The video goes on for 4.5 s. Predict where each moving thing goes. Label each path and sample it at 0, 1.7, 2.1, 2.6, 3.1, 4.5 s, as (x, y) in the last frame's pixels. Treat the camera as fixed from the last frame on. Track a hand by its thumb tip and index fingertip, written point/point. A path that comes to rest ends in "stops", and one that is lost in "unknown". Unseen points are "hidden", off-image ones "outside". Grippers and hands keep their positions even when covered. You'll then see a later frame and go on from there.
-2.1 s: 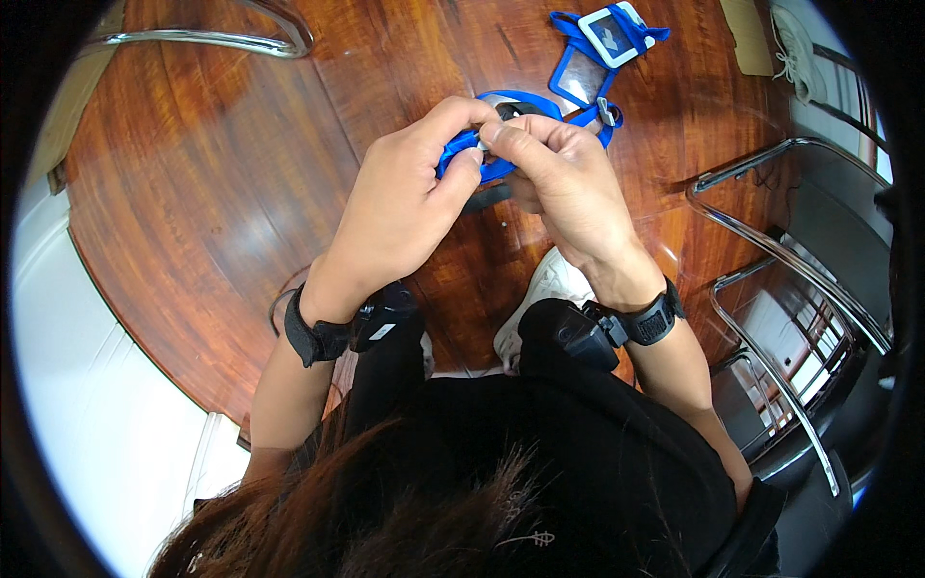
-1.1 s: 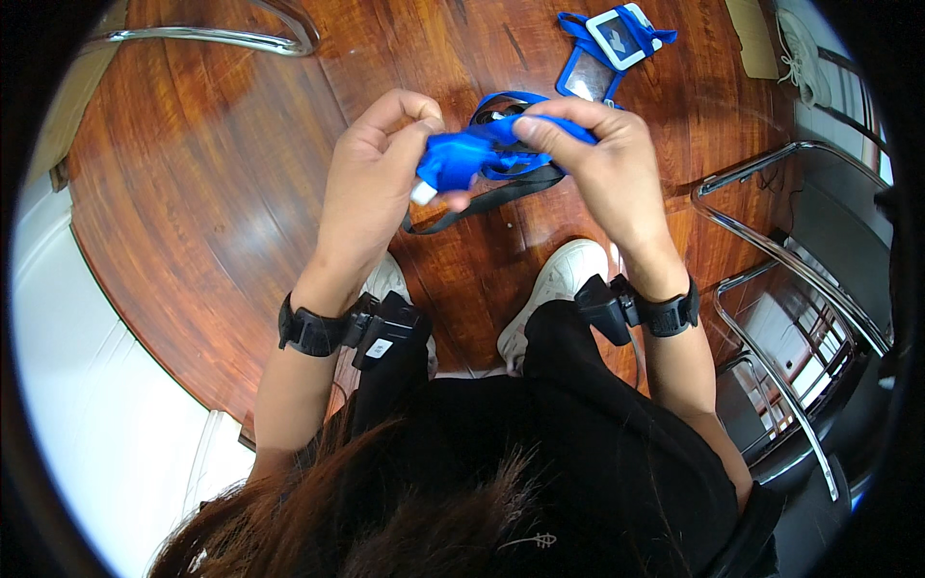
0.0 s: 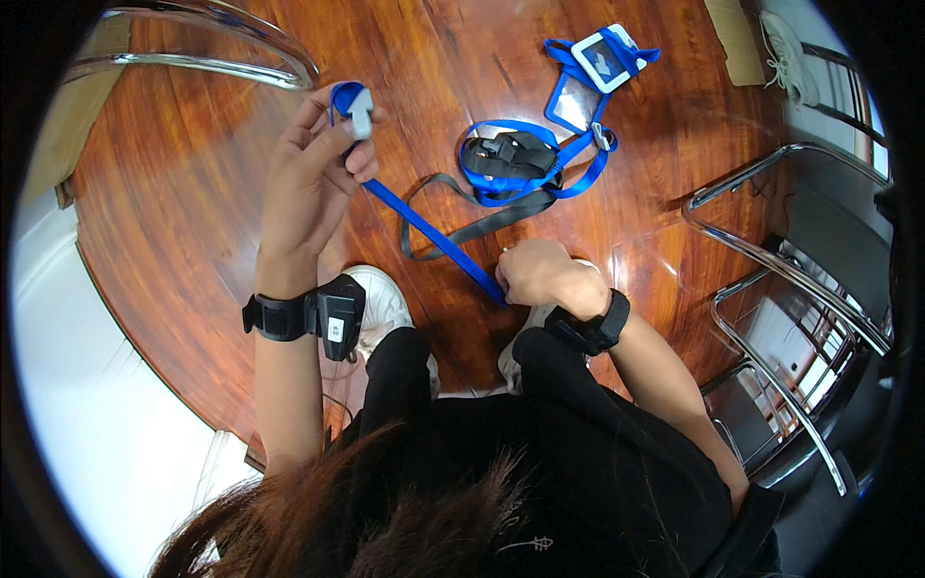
blue lanyard with white plastic clip: (405, 212) (434, 244) (439, 232) (449, 186) (467, 187) (462, 162)
left hand: (343, 117)/(356, 89) (434, 140)/(470, 160) (441, 142)/(477, 148) (405, 142)/(439, 146) (443, 171)/(450, 197) (447, 173)/(447, 160)
right hand: (512, 291)/(510, 286) (443, 205)/(442, 175) (431, 219)/(431, 173) (460, 191)/(452, 191) (476, 182)/(482, 180) (466, 169)/(471, 193)

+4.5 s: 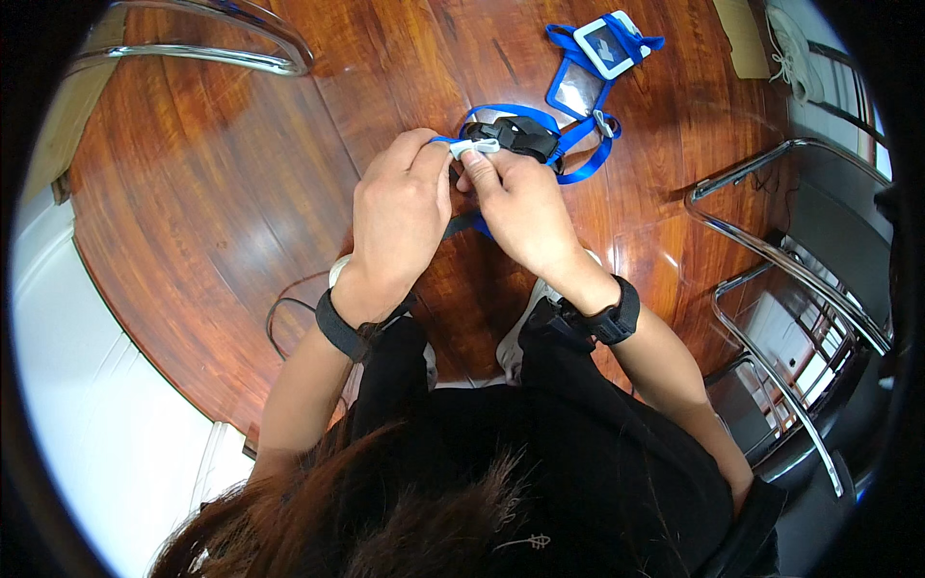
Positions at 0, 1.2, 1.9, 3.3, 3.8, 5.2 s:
blue lanyard with white plastic clip: (460, 147) (502, 187) (462, 168) (452, 195) (468, 185) (473, 181)
left hand: (444, 158)/(445, 145) (473, 194)/(479, 179) (444, 176)/(445, 167) (432, 167)/(445, 165) (436, 161)/(447, 167) (465, 181)/(466, 179)
right hand: (464, 154)/(469, 179) (488, 153)/(481, 153) (472, 217)/(481, 216) (477, 182)/(465, 172) (504, 161)/(487, 148) (489, 175)/(498, 161)

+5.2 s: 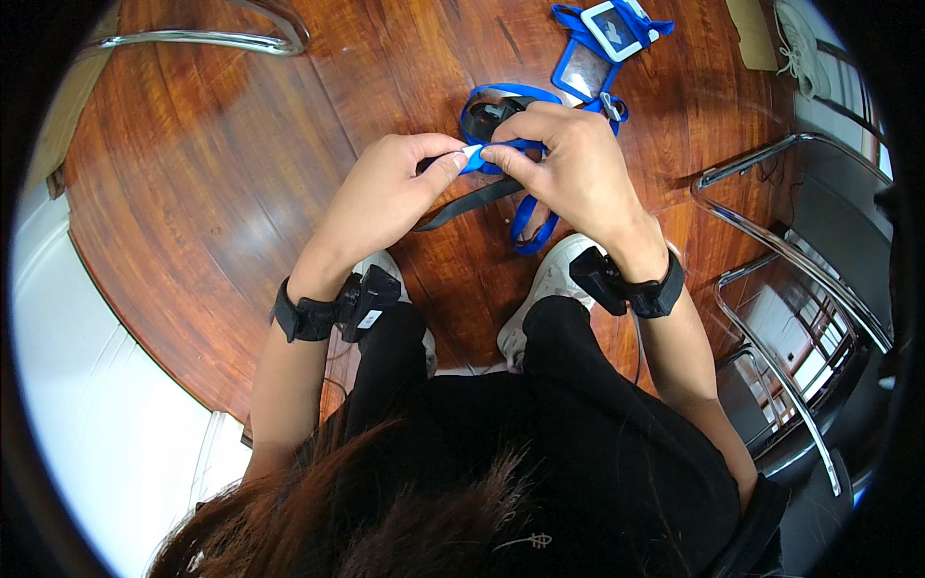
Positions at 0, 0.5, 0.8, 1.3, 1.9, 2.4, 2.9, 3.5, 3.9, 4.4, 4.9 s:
blue lanyard with white plastic clip: (476, 160) (498, 196) (495, 174) (459, 122) (458, 129) (473, 164) (470, 181) (490, 173) (487, 162) (481, 146) (430, 132)
left hand: (467, 161)/(468, 159) (479, 214)/(477, 209) (489, 201)/(484, 188) (443, 126)/(457, 121) (449, 141)/(437, 137) (442, 172)/(446, 163) (472, 193)/(462, 176) (488, 193)/(471, 184) (476, 172)/(481, 140) (475, 141)/(478, 139) (376, 80)/(387, 72)
right hand: (492, 155)/(503, 141) (495, 166)/(503, 186) (496, 133)/(492, 150) (481, 139)/(459, 137) (474, 143)/(470, 150) (488, 182)/(492, 172) (487, 167)/(487, 150) (488, 141)/(486, 151) (497, 150)/(477, 151) (483, 176)/(467, 165) (481, 208)/(451, 194)

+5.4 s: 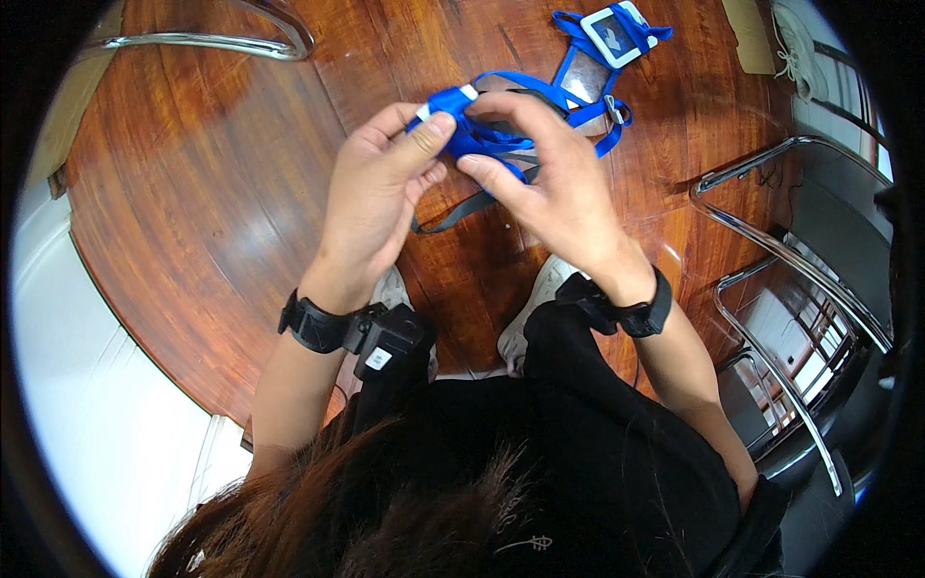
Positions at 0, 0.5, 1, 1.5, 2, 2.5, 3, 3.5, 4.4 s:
blue lanyard with white plastic clip: (460, 127) (471, 123) (482, 125) (493, 141) (491, 158) (472, 182) (457, 200) (470, 171) (456, 161)
left hand: (435, 116)/(445, 114) (470, 133)/(468, 139) (467, 148)/(469, 127) (473, 158)/(476, 136) (468, 181)/(480, 151) (479, 203)/(470, 201) (442, 175)/(458, 197) (453, 173)/(476, 168) (434, 154)/(442, 120)
right hand: (471, 166)/(481, 110) (479, 150)/(477, 158) (491, 141)/(484, 148) (486, 159)/(482, 172) (493, 155)/(477, 175) (611, 59)/(568, 40) (474, 194)/(430, 165) (478, 165)/(471, 162) (458, 186)/(449, 213)

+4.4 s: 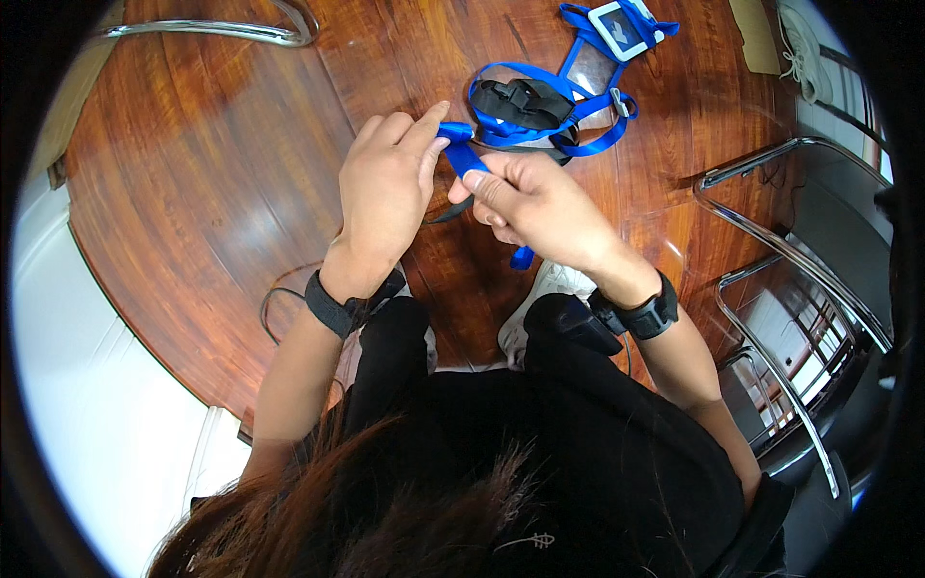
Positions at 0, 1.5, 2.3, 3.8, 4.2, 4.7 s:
blue lanyard with white plastic clip: (461, 149) (470, 156) (467, 142) (469, 151) (471, 144) (480, 142)
left hand: (438, 141)/(447, 107) (451, 142)/(481, 154) (460, 152)/(452, 143) (452, 133)/(475, 141) (453, 127)/(468, 134) (463, 135)/(482, 136)
right hand: (463, 173)/(453, 200) (489, 156)/(472, 149) (486, 158)/(494, 163) (484, 153)/(469, 131) (477, 153)/(477, 133) (491, 141)/(485, 141)

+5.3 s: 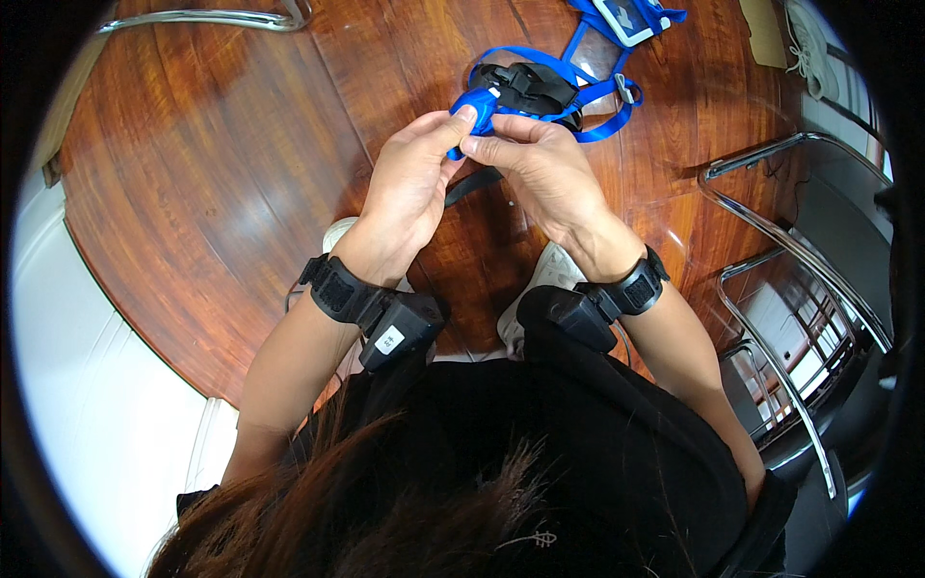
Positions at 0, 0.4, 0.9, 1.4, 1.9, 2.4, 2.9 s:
blue lanyard with white plastic clip: (476, 111) (480, 117) (481, 111) (493, 105) (480, 117) stops
left hand: (465, 106)/(472, 114) (471, 119)/(478, 120) (473, 116)/(473, 116) (479, 135)/(468, 113) (461, 135)/(467, 125) (458, 136)/(455, 134) (455, 127)/(448, 130)
right hand: (471, 139)/(461, 127) (468, 143)/(461, 138) (474, 136)/(472, 131) (492, 127)/(483, 126) (484, 133)/(478, 117) (467, 136)/(471, 134) (474, 131)/(489, 135)

